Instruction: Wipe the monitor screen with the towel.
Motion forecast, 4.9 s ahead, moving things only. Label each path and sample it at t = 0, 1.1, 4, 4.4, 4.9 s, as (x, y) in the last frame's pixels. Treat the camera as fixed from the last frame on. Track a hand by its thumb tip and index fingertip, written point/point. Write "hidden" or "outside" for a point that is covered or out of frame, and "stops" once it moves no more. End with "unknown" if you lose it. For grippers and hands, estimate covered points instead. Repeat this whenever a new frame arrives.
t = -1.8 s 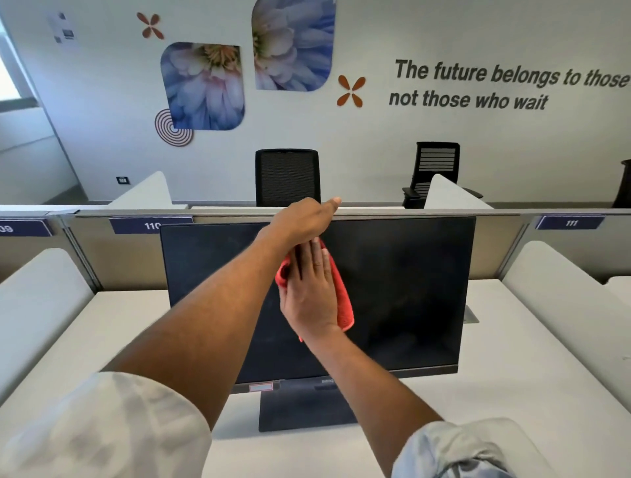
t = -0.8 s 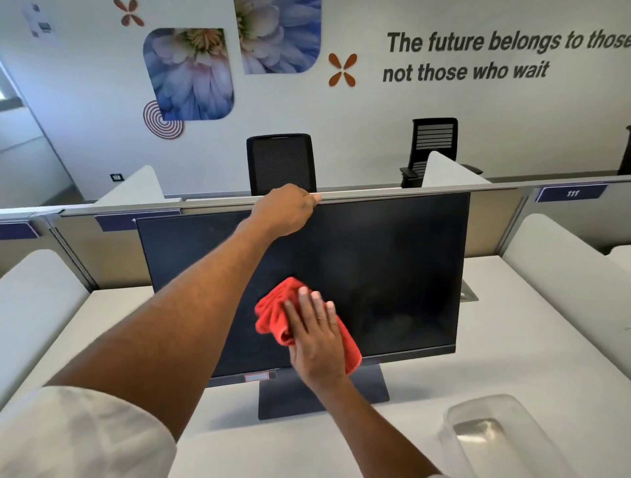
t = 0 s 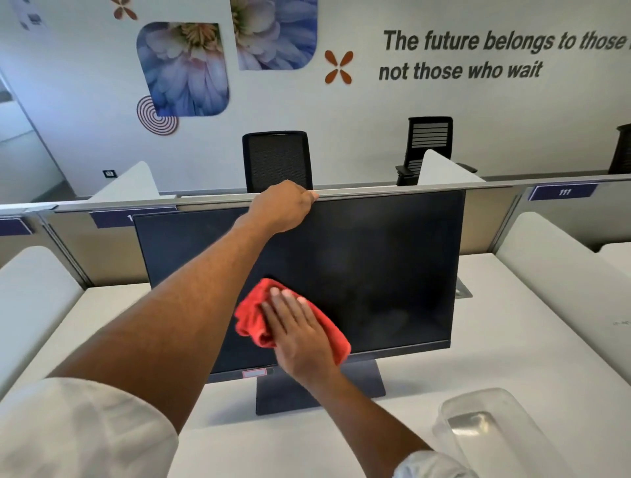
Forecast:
red towel: (286, 318) (382, 350) (268, 265) (288, 250) (219, 255)
left hand: (315, 189)/(302, 209) (316, 190)/(305, 200) (196, 154)/(207, 184) (133, 204)/(167, 214) (143, 205)/(177, 217)
right hand: (279, 330)/(270, 298) (370, 361)/(386, 344) (240, 264)/(255, 225) (267, 235)/(297, 207) (188, 244)/(209, 209)

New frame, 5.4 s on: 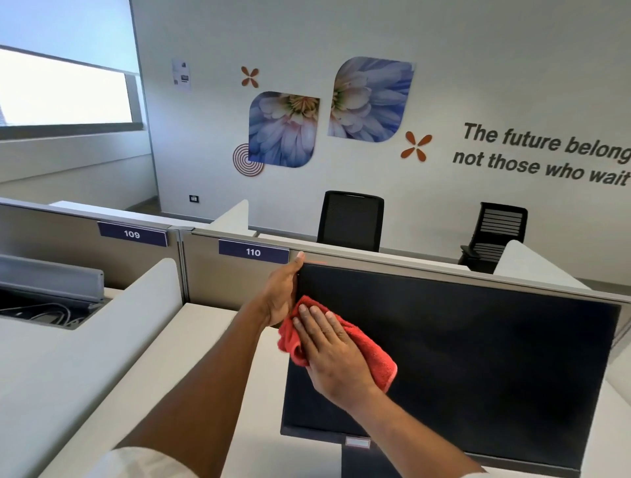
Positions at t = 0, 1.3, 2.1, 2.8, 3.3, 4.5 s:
red towel: (333, 343) (339, 356) (346, 334) (338, 400) (361, 349) (340, 414)
left hand: (300, 254)/(319, 272) (306, 255)/(323, 271) (307, 256)/(322, 271) (301, 253)/(315, 267) (302, 253)/(316, 269) (299, 279)/(313, 288)
right hand: (304, 356)/(297, 318) (319, 359)/(306, 327) (330, 330)/(323, 296) (314, 416)/(305, 376) (341, 346)/(347, 311) (314, 426)/(307, 387)

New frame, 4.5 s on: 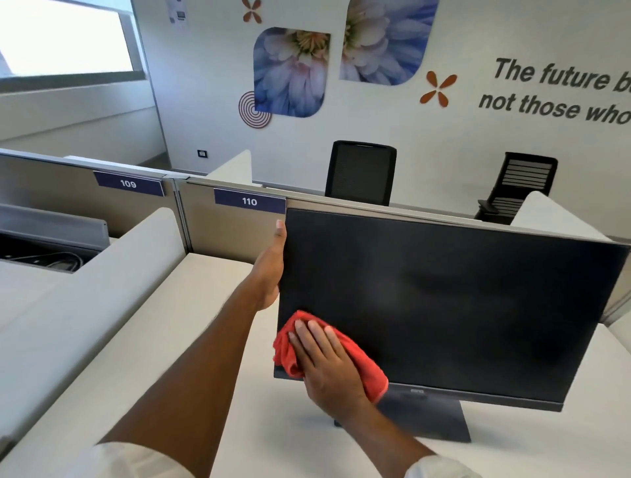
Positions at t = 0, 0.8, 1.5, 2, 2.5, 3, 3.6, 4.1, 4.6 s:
red towel: (327, 355) (317, 360) (315, 379) (398, 408) (370, 408) (384, 365) (336, 369) (423, 410) (356, 394)
left hand: (283, 223)/(303, 234) (287, 220)/(304, 229) (287, 219)/(305, 229) (284, 218)/(302, 233) (275, 278)/(283, 297) (273, 326)/(286, 339) (275, 327)/(291, 333) (272, 328)/(283, 336) (271, 328)/(282, 337)
right hand: (303, 364)/(295, 330) (294, 371)/(284, 339) (294, 388)/(283, 355) (384, 415)/(379, 378) (350, 421)/(350, 377) (385, 369)/(390, 341) (309, 372)/(307, 337) (414, 413)/(416, 384) (336, 403)/(320, 371)

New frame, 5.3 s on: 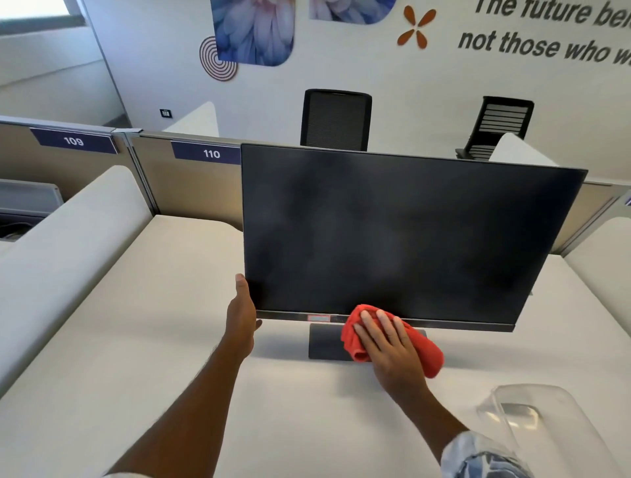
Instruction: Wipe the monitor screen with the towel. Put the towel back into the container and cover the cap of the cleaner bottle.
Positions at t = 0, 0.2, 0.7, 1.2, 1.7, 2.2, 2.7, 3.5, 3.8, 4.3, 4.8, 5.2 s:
red towel: (389, 340) (406, 342) (405, 339) (408, 368) (423, 374) (491, 371) (577, 428) (543, 468) (533, 462) (533, 468) outside outside
small white cleaner bottle with green label: hidden (504, 469) (504, 469) (504, 469) (504, 469) (504, 469) (504, 469) (504, 469) (504, 469) (504, 469) (505, 472) (503, 454)
left hand: (240, 278)/(251, 287) (240, 279)/(252, 287) (263, 308)/(270, 316) (408, 333)/(393, 323) (422, 352)/(411, 318) (484, 361)/(463, 315) (545, 381)/(509, 353) (515, 406)/(507, 404) (507, 408)/(501, 405) (513, 405)/(513, 407) (486, 404)/(506, 407) (512, 420)/(521, 420)
right hand: (371, 345)/(362, 319) (394, 349)/(401, 321) (421, 317)/(417, 315) (432, 332)/(412, 332) (430, 363)/(427, 342) (506, 367)/(509, 316) (599, 430)/(586, 368) (559, 465)/(552, 412) (554, 462)/(538, 423) (545, 437)/(552, 409) (518, 468)/(504, 434) (522, 431)/(516, 425)

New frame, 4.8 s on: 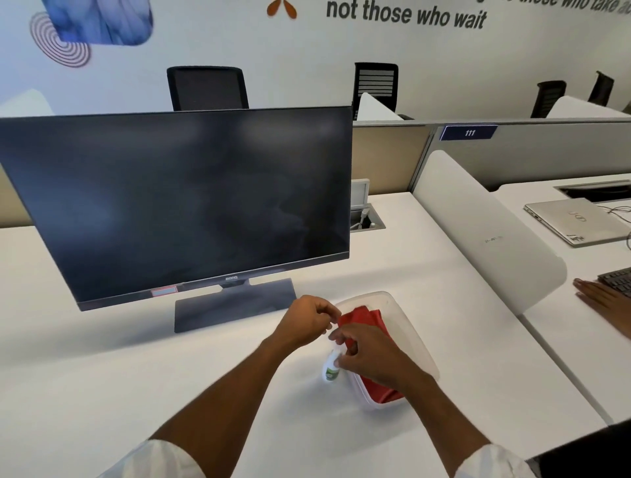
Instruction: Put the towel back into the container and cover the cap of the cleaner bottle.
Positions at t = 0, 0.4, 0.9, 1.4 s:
small white cleaner bottle with green label: (332, 367) (326, 350) (372, 297) (381, 302)
left hand: (321, 320)/(338, 317) (333, 325)/(341, 323) (376, 288)/(369, 276) (377, 295)/(382, 291)
right hand: (335, 359)/(329, 338) (333, 329)/(332, 326) (379, 277)/(378, 269) (389, 284)/(385, 282)

